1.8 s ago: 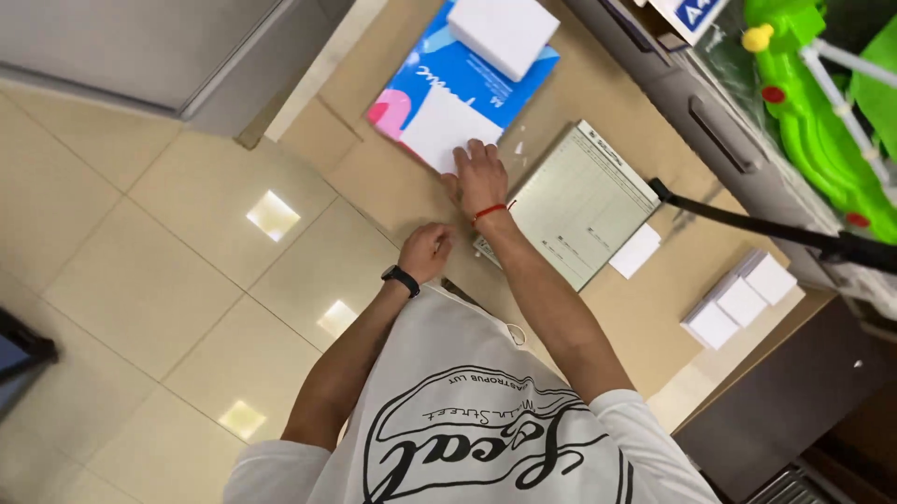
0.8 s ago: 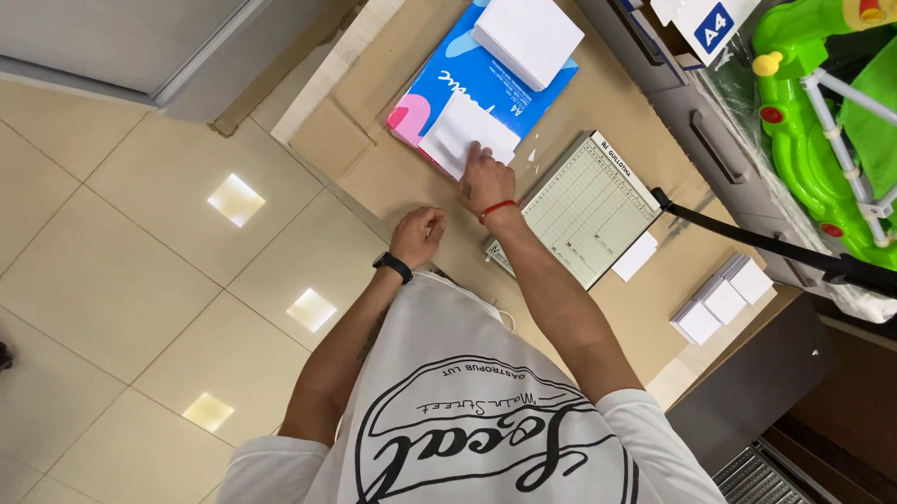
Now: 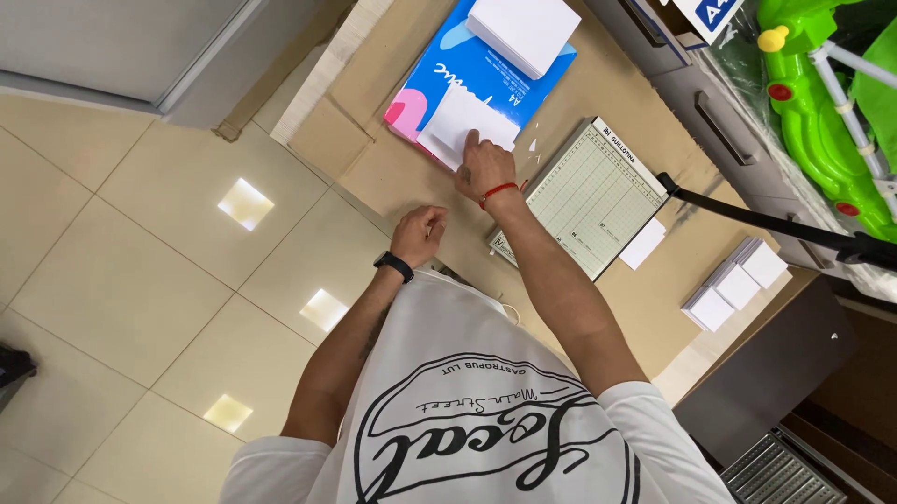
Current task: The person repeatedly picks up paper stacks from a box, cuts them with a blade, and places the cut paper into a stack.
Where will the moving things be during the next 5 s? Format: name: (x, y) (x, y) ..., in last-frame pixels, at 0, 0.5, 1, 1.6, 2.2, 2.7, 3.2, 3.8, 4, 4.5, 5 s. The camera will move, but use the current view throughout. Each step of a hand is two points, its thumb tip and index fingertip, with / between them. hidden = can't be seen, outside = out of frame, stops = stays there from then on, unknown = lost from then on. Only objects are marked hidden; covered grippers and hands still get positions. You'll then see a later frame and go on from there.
black guillotine blade lever: (788, 227) (788, 227) (788, 227) (788, 227) (788, 227) (788, 227) (788, 227) (788, 227) (788, 227) (788, 227) (877, 274)
thin stack of white paper: (468, 126) (468, 127) (545, 182) (589, 270) (582, 256) (614, 258) (632, 244) (628, 240) (633, 242) (650, 251) (661, 254)
left hand: (442, 221)/(446, 211) (442, 220)/(446, 211) (507, 215)/(499, 195) (561, 241)/(581, 243) (562, 229)/(559, 238) (601, 225)/(613, 217) (620, 245)/(632, 233) (618, 251)/(629, 232) (619, 252)/(631, 233) (630, 254)/(645, 235) (645, 256)/(658, 234)
right hand: (461, 172)/(477, 135) (454, 174)/(475, 135) (534, 203)/(528, 209) (592, 288)/(601, 276) (593, 276)/(594, 271) (623, 282)/(622, 280) (631, 265)/(630, 264) (630, 262)/(626, 261) (630, 267)/(626, 265) (589, 291)/(584, 292) (895, 261)/outside

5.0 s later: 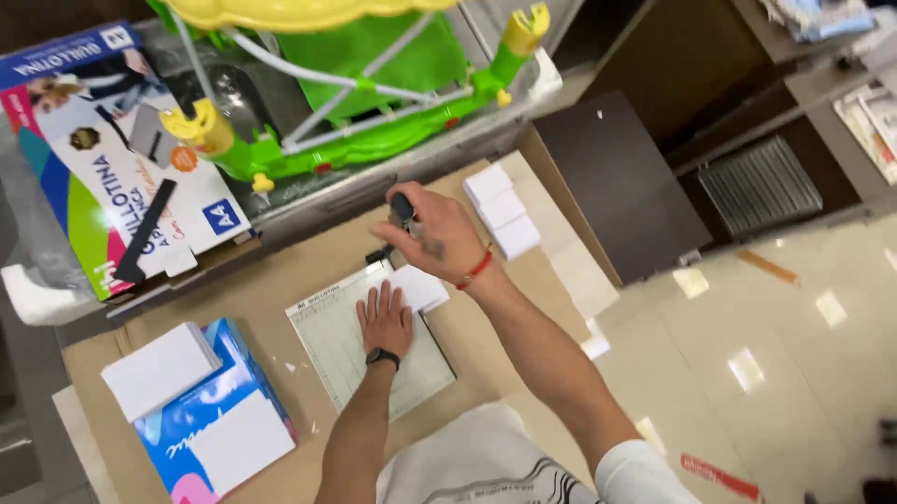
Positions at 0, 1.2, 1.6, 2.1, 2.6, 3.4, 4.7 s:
black guillotine blade lever: (399, 224) (437, 310) (395, 222) stops
thin stack of white paper: (413, 291) (407, 286) (415, 283) (412, 290) (434, 298) (471, 373) (419, 344)
small pile of white paper cards: (428, 286) (428, 286) (428, 286) (428, 286) (428, 286) (466, 374) (419, 344)
left hand: (411, 304)/(399, 283) (410, 303)/(401, 285) (413, 293)/(405, 274) (418, 299)/(409, 278) (431, 307)/(426, 281) (457, 373)/(454, 365) (414, 354)/(413, 363)
right hand: (375, 227)/(391, 199) (483, 319)/(452, 354) (431, 229)/(412, 243) (429, 299)/(428, 303) (506, 347)/(508, 357) (486, 375)/(486, 371) (432, 349)/(433, 350)

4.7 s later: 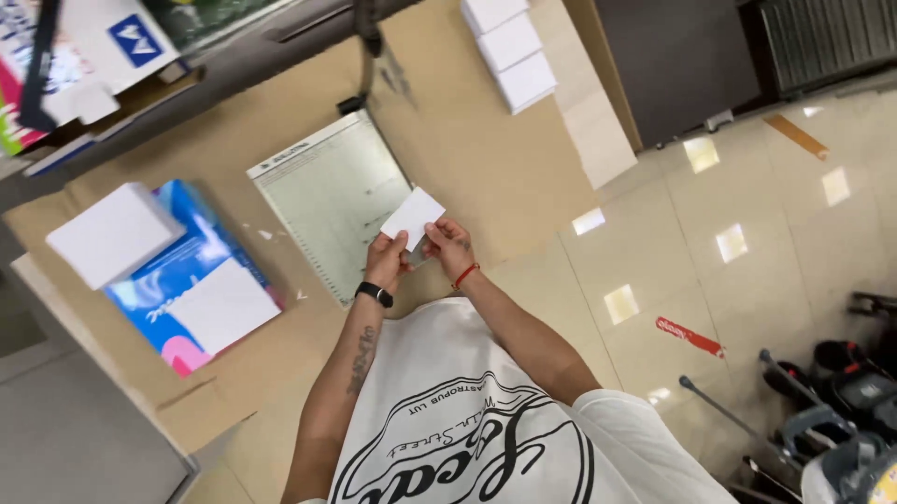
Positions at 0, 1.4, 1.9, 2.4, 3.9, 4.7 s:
thin stack of white paper: (412, 217) (549, 82) (536, 93) stops
small pile of white paper cards: (412, 217) (550, 81) (536, 93) stops
thin stack of white paper: hidden hidden hidden (248, 310) (223, 313) (220, 316)
left hand: (406, 228)/(406, 237) (437, 232)/(431, 224) (438, 232)/(431, 224) (440, 241)/(427, 222) (273, 359)/(273, 352) (274, 359)/(273, 353)
right hand: (426, 223)/(427, 224) (563, 93)/(557, 95) (554, 106)/(549, 106) (458, 204)/(460, 210) (273, 325)/(247, 311) (269, 329)/(234, 307)

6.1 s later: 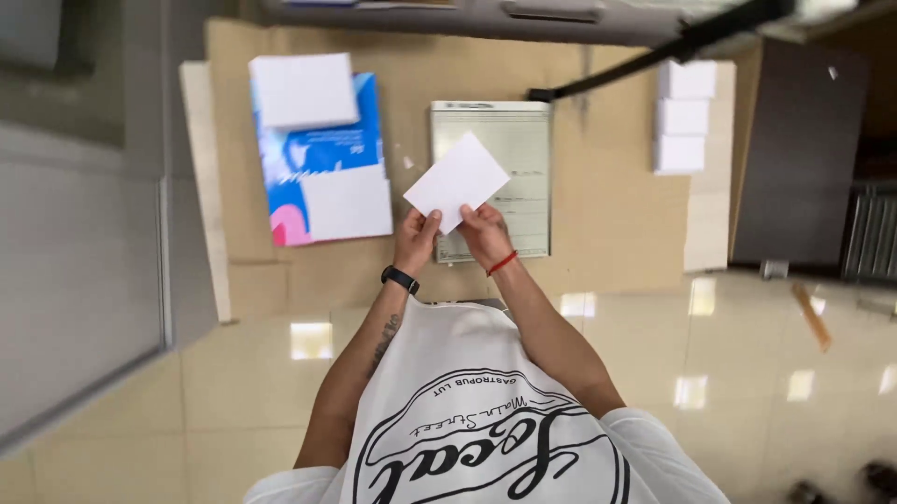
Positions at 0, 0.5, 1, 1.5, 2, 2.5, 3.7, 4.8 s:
black guillotine blade lever: (673, 49) (673, 49) (673, 49) (673, 49) (673, 49) (673, 49) (650, 128) (664, 54)
thin stack of white paper: (457, 182) (510, 219) (552, 166) (556, 142) (559, 140) (562, 142) (585, 129) (594, 130)
left hand: (440, 208)/(440, 211) (476, 221)/(475, 230) (504, 194)/(502, 171) (541, 161)/(542, 141) (546, 163)/(544, 141) (548, 164)/(546, 145) (571, 151)/(570, 127) (577, 151)/(576, 128)
right hand: (458, 201)/(455, 191) (534, 227)/(534, 223) (570, 177)/(569, 175) (567, 159)/(566, 159) (570, 158)/(568, 159) (574, 159)/(572, 160) (677, 132)/(685, 135) (781, 56)/(698, 72)

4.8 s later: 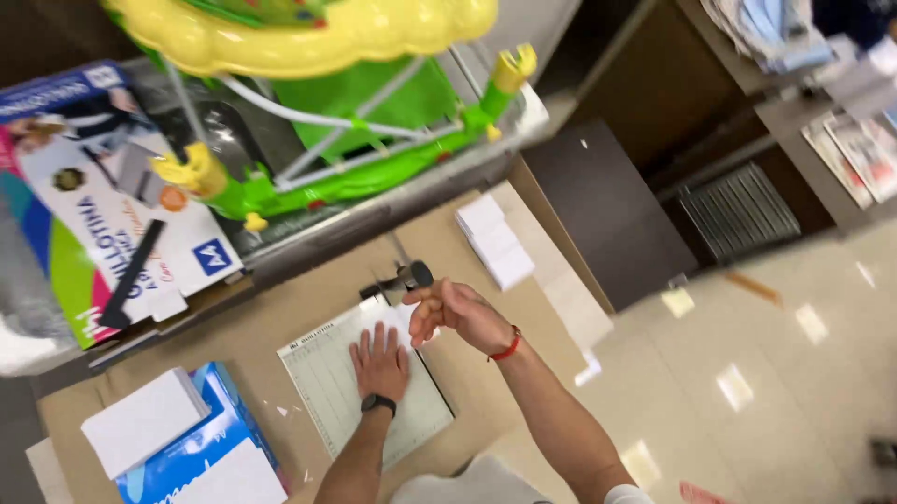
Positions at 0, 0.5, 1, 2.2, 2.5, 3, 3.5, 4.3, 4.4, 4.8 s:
thin stack of white paper: (231, 480) (231, 480) (231, 480) (231, 480) (211, 502) (210, 498) (212, 495) (214, 486) (213, 482) (288, 432)
left hand: (404, 343)/(394, 323) (403, 345)/(393, 325) (415, 350)/(401, 323) outside outside outside outside outside outside (308, 466)/(304, 457)
right hand: (443, 276)/(403, 303) (410, 347)/(407, 344) (424, 334)/(435, 331) (276, 503)/(247, 483) outside/(239, 484) outside/(233, 482) (255, 496)/(231, 476) (259, 495)/(242, 469) (252, 483)/(245, 469) (308, 439)/(319, 445)

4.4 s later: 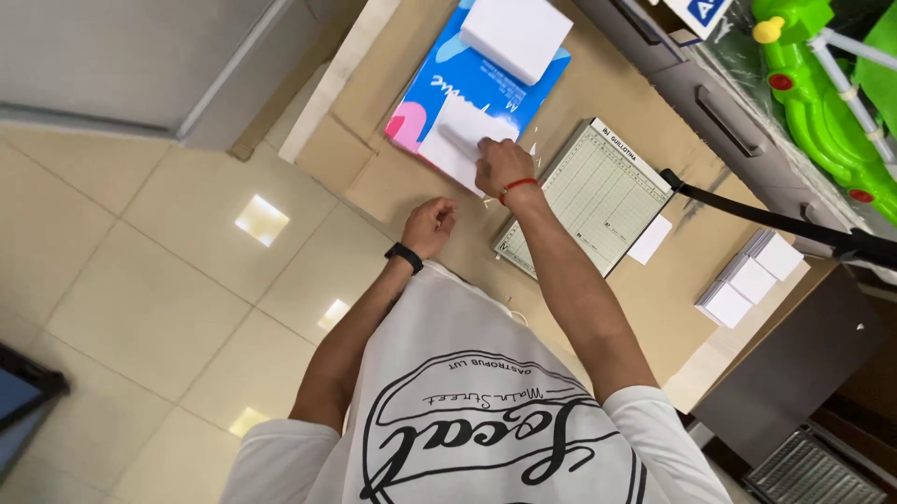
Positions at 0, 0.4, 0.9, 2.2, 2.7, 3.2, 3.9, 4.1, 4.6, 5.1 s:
black guillotine blade lever: (792, 225) (792, 225) (792, 225) (792, 225) (792, 225) (792, 225) (792, 225) (792, 225) (757, 289) (612, 287)
thin stack of white paper: (474, 133) (556, 184) (578, 262) (641, 244) (629, 238) (617, 236) (649, 247) (660, 251) (668, 248) (657, 249)
left hand: (453, 214)/(460, 203) (528, 215)/(526, 206) (549, 233)/(573, 233) (631, 249)/(646, 237) (626, 246)/(636, 230) (619, 245)/(629, 230) (631, 250)/(647, 235) (642, 253)/(657, 238) (651, 254)/(666, 236) (639, 252)/(653, 235)
right hand: (479, 167)/(482, 154) (544, 202)/(541, 214) (591, 275)/(597, 265) (639, 265)/(638, 264) (628, 259)/(627, 260) (612, 260)/(611, 269) (615, 292)/(610, 296) (665, 289)/(661, 287) (749, 311)/(775, 314) (587, 342)/(572, 359)

